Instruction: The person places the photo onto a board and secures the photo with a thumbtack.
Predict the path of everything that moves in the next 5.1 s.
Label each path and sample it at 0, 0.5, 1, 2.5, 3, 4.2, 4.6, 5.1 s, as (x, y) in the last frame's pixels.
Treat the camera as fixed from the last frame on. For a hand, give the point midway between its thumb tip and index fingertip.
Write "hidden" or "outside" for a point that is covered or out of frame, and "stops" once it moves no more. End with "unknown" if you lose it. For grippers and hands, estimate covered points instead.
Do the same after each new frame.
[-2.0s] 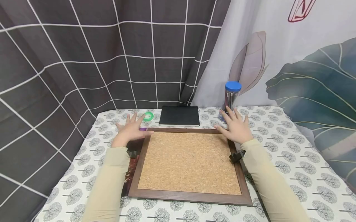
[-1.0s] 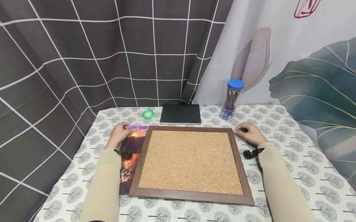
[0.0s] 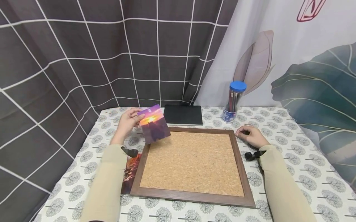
purple sunset photo: (154, 124) (162, 133) (166, 145) (165, 149) stops
small thumbtack: hidden hidden (237, 129) (167, 135) stops
left hand: (144, 113) (155, 122) (162, 133) (163, 135) stops
right hand: (239, 134) (239, 132) (242, 129) (169, 136) stops

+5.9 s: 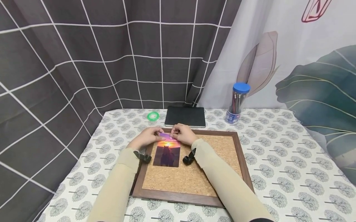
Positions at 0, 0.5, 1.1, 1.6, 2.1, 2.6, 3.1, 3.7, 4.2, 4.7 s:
red autumn stream photo: hidden hidden hidden (130, 175) (130, 175) (130, 175) (128, 175) (128, 175) (132, 158) (189, 142)
left hand: (166, 137) (166, 137) (166, 138) (157, 127) (137, 150) (134, 159) (132, 160) (132, 162) (133, 143) (181, 130)
right hand: (173, 136) (173, 135) (173, 136) (174, 135) (174, 135) (174, 135) (174, 135) (174, 135) (187, 122) (241, 125)

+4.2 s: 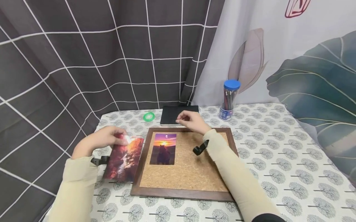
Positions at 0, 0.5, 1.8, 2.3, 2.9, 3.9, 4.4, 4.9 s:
red autumn stream photo: (123, 158) (178, 140) (193, 146) (192, 147) stops
small thumbtack: hidden hidden hidden hidden hidden (237, 130) (209, 122) (185, 128)
left hand: (128, 144) (175, 129) (191, 134) (190, 136) stops
right hand: (180, 121) (233, 122) (238, 130) (238, 130) (238, 130) (241, 131) (213, 123) (188, 128)

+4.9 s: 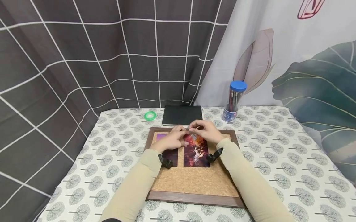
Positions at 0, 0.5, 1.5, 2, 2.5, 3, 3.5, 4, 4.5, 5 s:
small thumbtack: (189, 129) (194, 133) stops
right hand: (192, 129) (197, 134) stops

